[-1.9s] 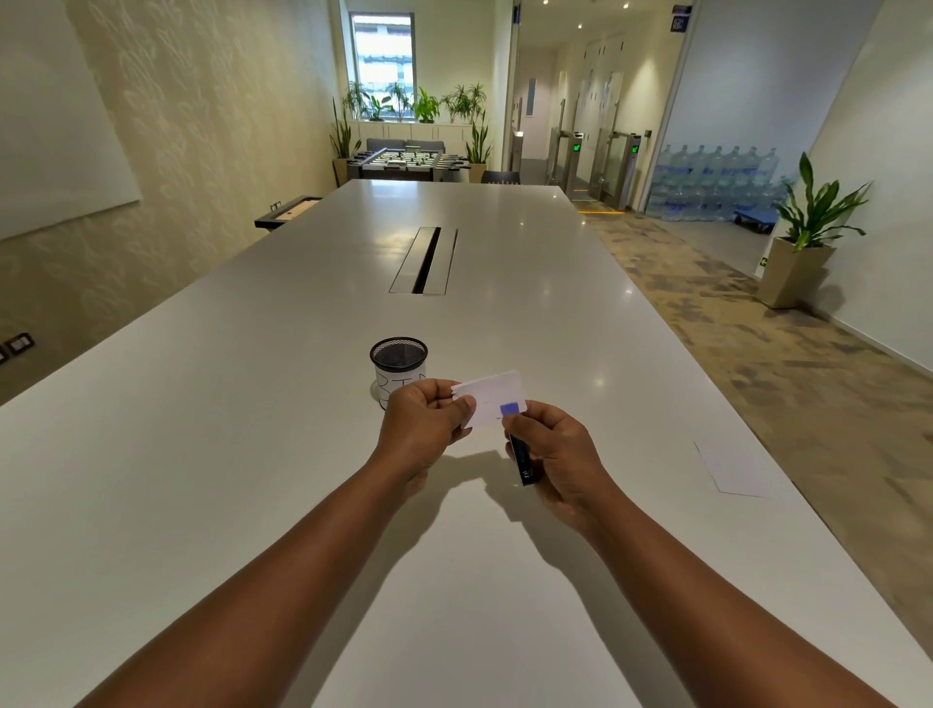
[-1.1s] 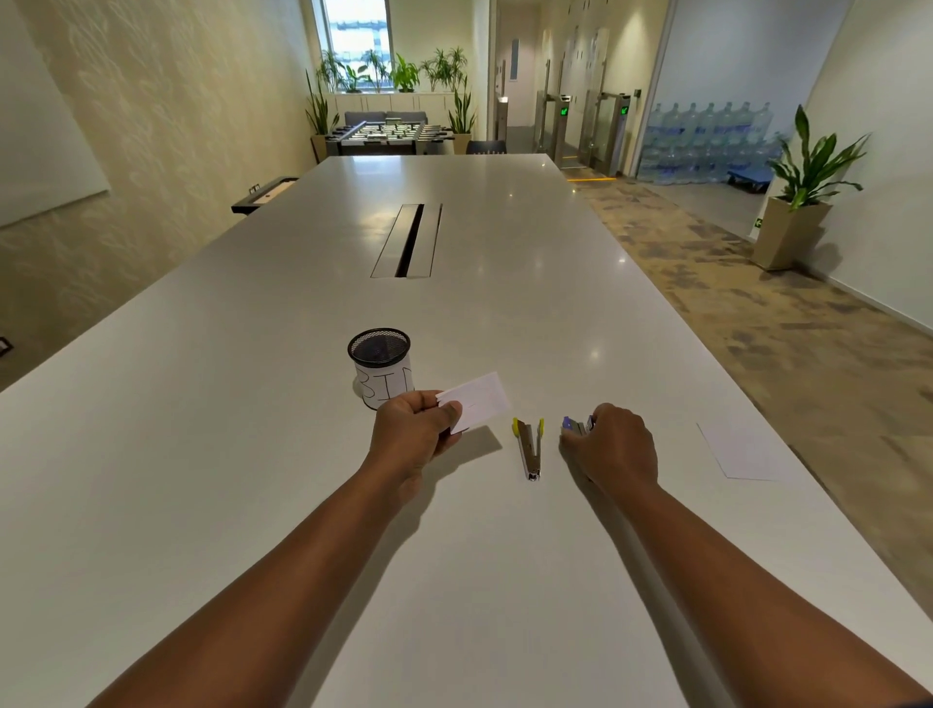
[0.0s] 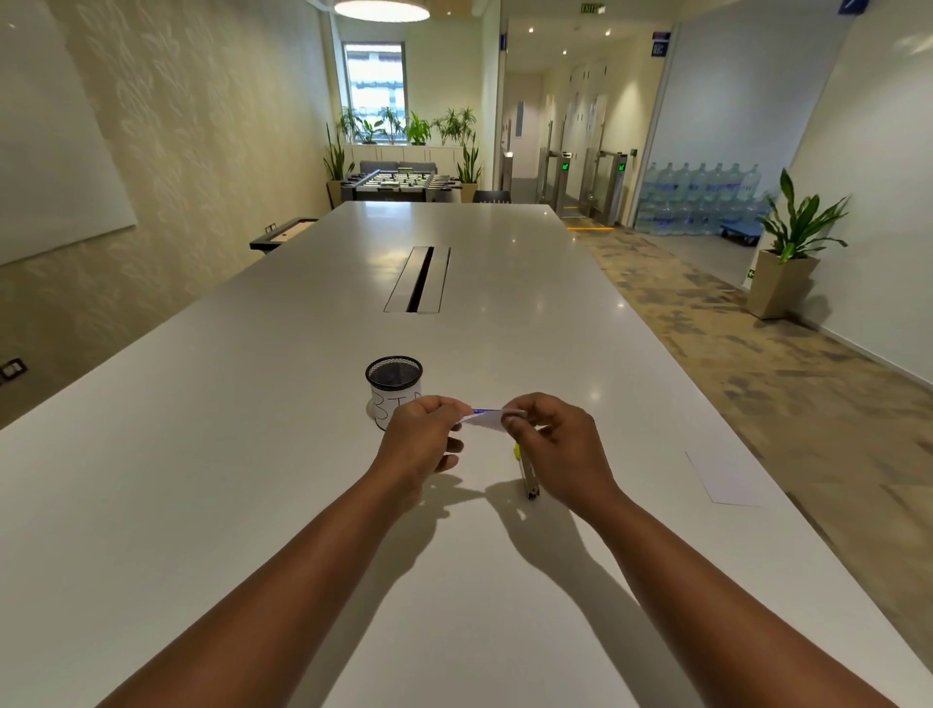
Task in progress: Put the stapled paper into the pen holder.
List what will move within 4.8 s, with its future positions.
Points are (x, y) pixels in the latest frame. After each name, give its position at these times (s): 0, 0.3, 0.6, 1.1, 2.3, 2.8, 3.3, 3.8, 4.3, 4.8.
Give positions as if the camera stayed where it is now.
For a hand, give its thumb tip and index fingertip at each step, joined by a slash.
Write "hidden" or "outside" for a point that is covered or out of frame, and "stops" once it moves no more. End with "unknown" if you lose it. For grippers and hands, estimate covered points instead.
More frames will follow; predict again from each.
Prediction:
left hand: (455, 400)/(467, 410) (474, 412)/(473, 399) (480, 427)/(470, 404) (465, 408)/(469, 407) (489, 434)/(478, 417) (486, 430)/(478, 416) (483, 429)/(472, 413) (477, 420)/(470, 416) (479, 427)/(472, 424) (466, 449)/(454, 417)
right hand: (512, 417)/(504, 416) (514, 413)/(500, 404) (508, 417)/(504, 393) (512, 422)/(519, 415) (512, 424)/(501, 425) (512, 423)/(501, 423) (508, 424)/(499, 423) (505, 426)/(496, 425) (500, 427)/(491, 422) (501, 435)/(497, 404)

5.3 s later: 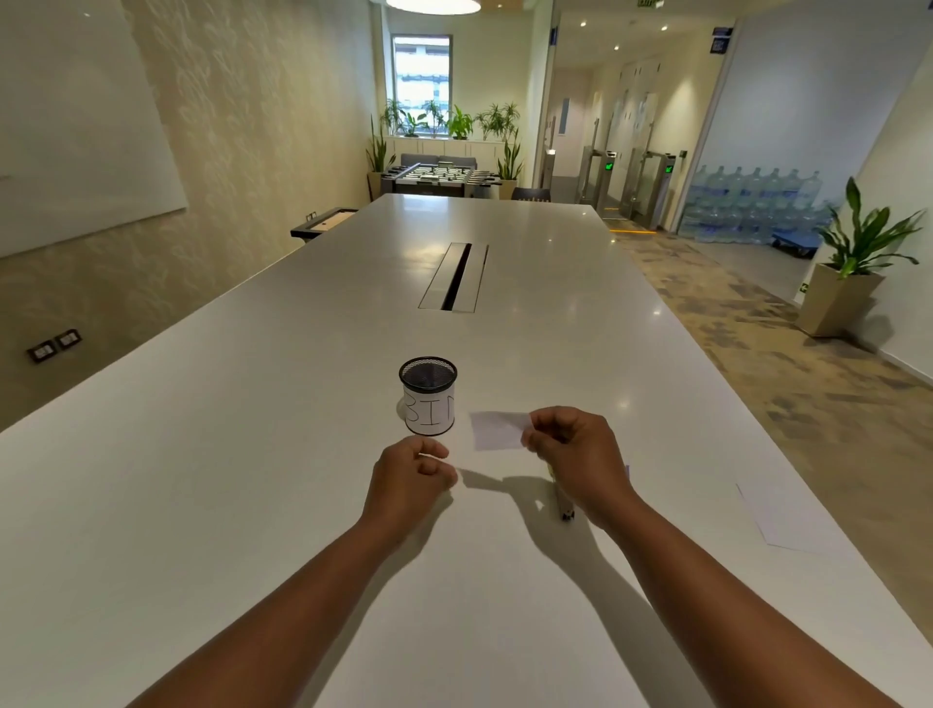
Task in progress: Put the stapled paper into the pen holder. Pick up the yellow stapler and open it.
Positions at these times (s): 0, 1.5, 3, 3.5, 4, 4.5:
yellow stapler: (564, 501) (564, 501) (529, 470) (533, 484) (536, 493) (516, 494)
left hand: (446, 474)/(444, 458) (389, 462)/(401, 462) (526, 481)/(517, 448) (519, 481)/(516, 489) (517, 479)/(510, 489) (481, 466)/(497, 460)
right hand: (529, 435)/(523, 429) (535, 428)/(520, 425) (537, 493)/(526, 475) (535, 477)/(525, 497) (558, 468)/(549, 495) (526, 493)/(535, 501)

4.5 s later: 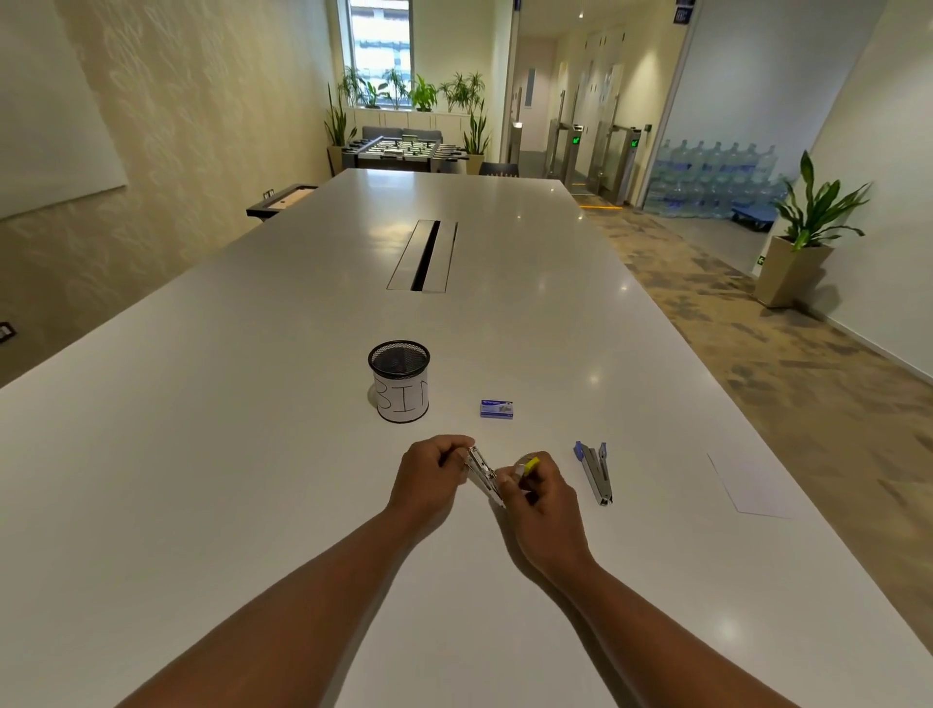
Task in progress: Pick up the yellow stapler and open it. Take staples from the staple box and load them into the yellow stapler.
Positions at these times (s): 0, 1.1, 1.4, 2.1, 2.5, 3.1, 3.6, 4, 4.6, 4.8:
yellow stapler: (496, 479) (501, 490) (503, 506) (503, 514) stops
left hand: (459, 452)/(474, 444) (500, 458)/(494, 447) (495, 459)/(494, 436) (481, 460)/(493, 436) (487, 458)/(502, 448) (486, 457)/(501, 447) (477, 439)/(486, 415) (503, 418)/(491, 383) (503, 416)/(504, 414) (499, 419)/(501, 414)
right hand: (505, 478)/(515, 485) (498, 500)/(500, 466) (489, 492)/(492, 450) (491, 499)/(490, 450) (498, 498)/(502, 474) (501, 494)/(499, 474) (526, 449)/(520, 435) (521, 426)/(525, 406) (506, 417)/(508, 418) (517, 419)/(513, 418)

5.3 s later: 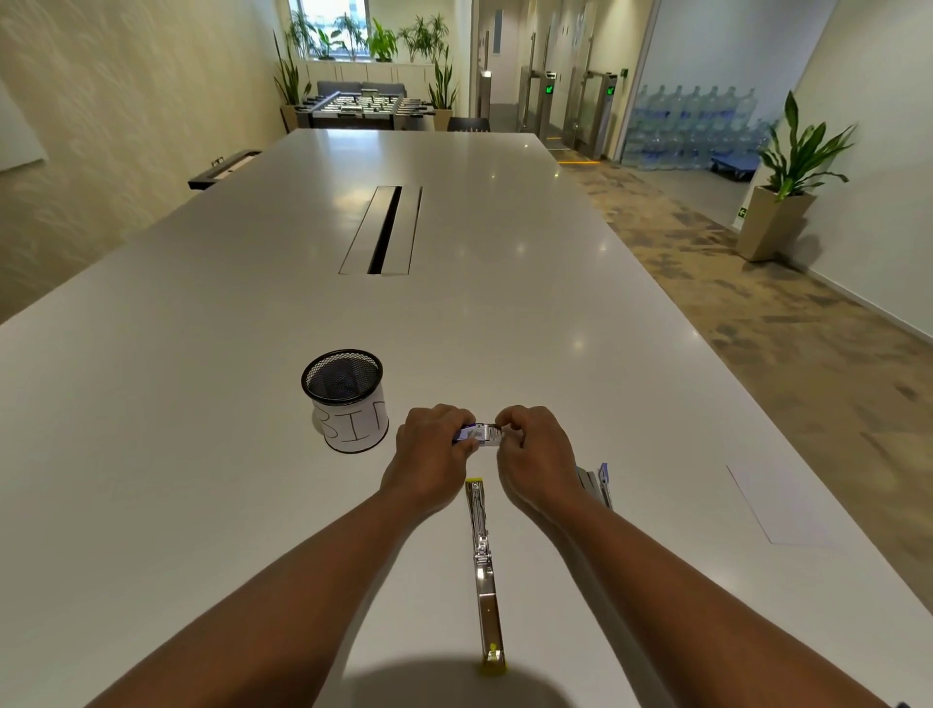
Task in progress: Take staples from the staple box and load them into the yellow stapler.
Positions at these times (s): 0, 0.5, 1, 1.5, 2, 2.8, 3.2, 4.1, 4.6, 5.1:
short strip of metal staples: hidden hidden hidden (485, 456) (485, 456) (485, 449) (482, 463) (475, 500) (472, 493) (471, 494)
left hand: (471, 438)/(474, 424) (473, 437)/(475, 426) (473, 436)/(474, 423) (472, 436)/(475, 423) (473, 435)/(476, 421) (473, 438)/(476, 417) (465, 456)/(480, 442) (465, 497)/(475, 516) (462, 504)/(460, 518) (458, 485)/(464, 501)
right hand: (513, 431)/(496, 427) (502, 430)/(507, 446) (493, 449)/(494, 462) (511, 424)/(505, 418) (500, 432)/(500, 432) (485, 456)/(488, 457) (494, 471)/(499, 466) (506, 540)/(505, 544) (471, 568)/(492, 557) (471, 563)/(490, 553)

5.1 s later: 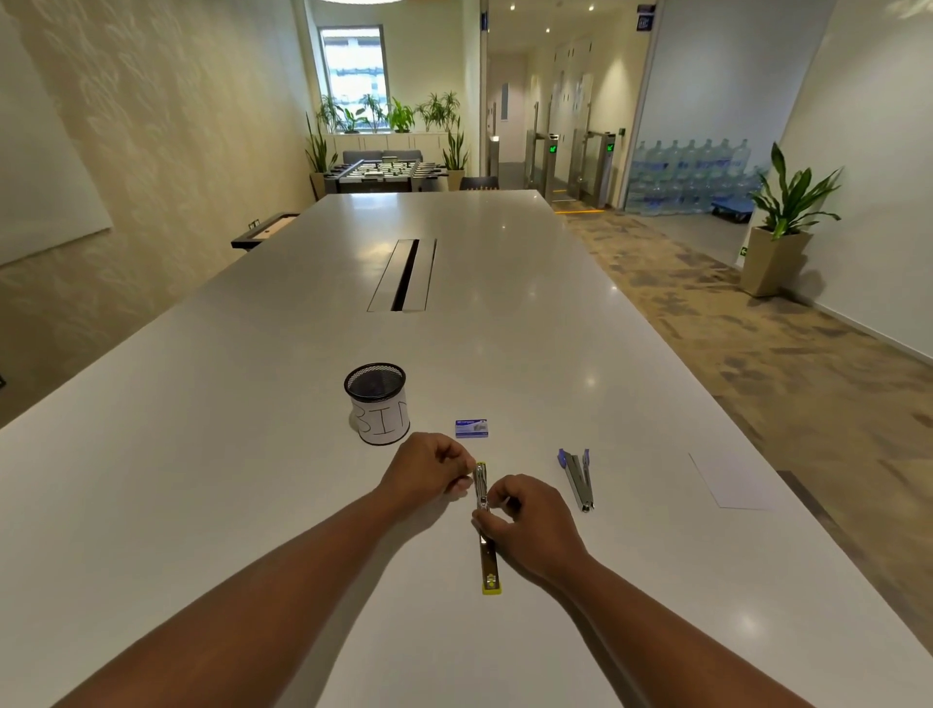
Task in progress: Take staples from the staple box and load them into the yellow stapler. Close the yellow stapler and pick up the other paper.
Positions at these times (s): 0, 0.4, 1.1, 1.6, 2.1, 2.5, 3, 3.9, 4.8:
left hand: (464, 461)/(469, 471) (475, 480)/(484, 476) (475, 479)/(488, 478) (477, 480)/(486, 460) (476, 486)/(478, 466) (473, 476)/(482, 470) (468, 480)/(479, 471) (471, 477)/(478, 474) (479, 477)/(478, 471)
right hand: (474, 514)/(489, 509) (476, 514)/(489, 509) (477, 514)/(486, 489) (475, 515)/(485, 487) (476, 515)/(485, 486) (474, 514)/(484, 488) (481, 505)/(473, 486) (480, 498)/(473, 482) (485, 520)/(488, 465)

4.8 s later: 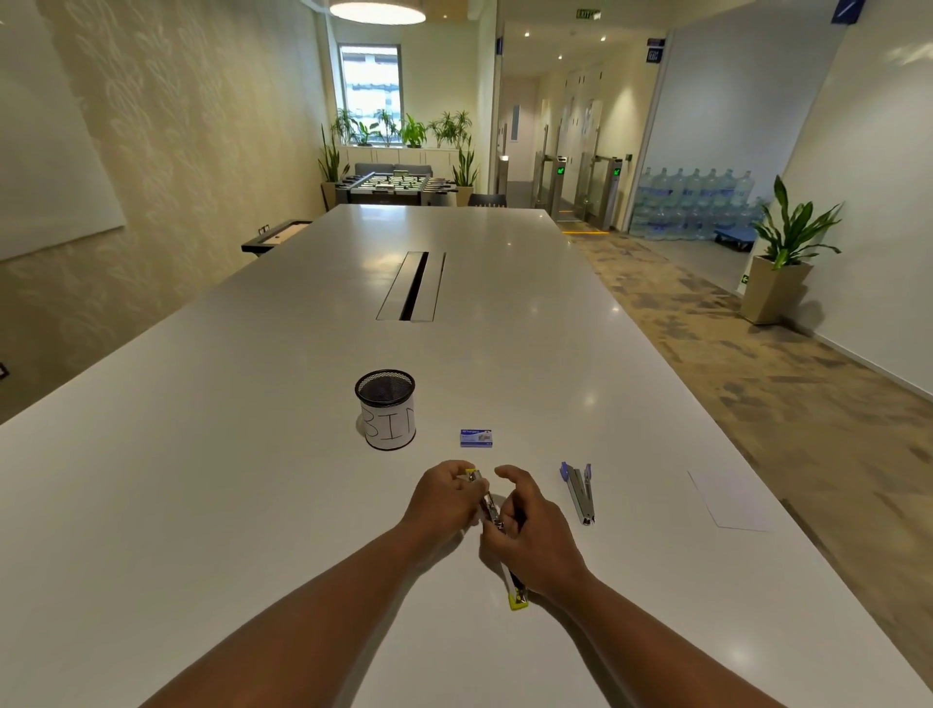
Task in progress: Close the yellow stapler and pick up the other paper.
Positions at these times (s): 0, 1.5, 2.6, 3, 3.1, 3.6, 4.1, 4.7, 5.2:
yellow stapler: (496, 533) (477, 522) (481, 530) (529, 508) (581, 511) (760, 532) (785, 513) (776, 506) (735, 481)
flat white paper sheet: (732, 501) (732, 501) (732, 501) (732, 501) (732, 501) (732, 501) (732, 501) (737, 504) (680, 468)
left hand: (483, 485)/(482, 479) (461, 458)/(466, 493) (473, 462)/(469, 502) (492, 490)/(501, 505) (530, 505)/(537, 521) (690, 533)/(689, 523) (742, 517)/(707, 455) (740, 524)/(719, 478) (657, 459)/(639, 424)
right hand: (489, 526)/(493, 473) (464, 534)/(492, 545) (467, 529)/(487, 535) (534, 527)/(544, 526) (577, 534)/(587, 529) (743, 547)/(762, 551) (768, 514)/(782, 525) (743, 514)/(769, 518) (686, 478)/(701, 484)

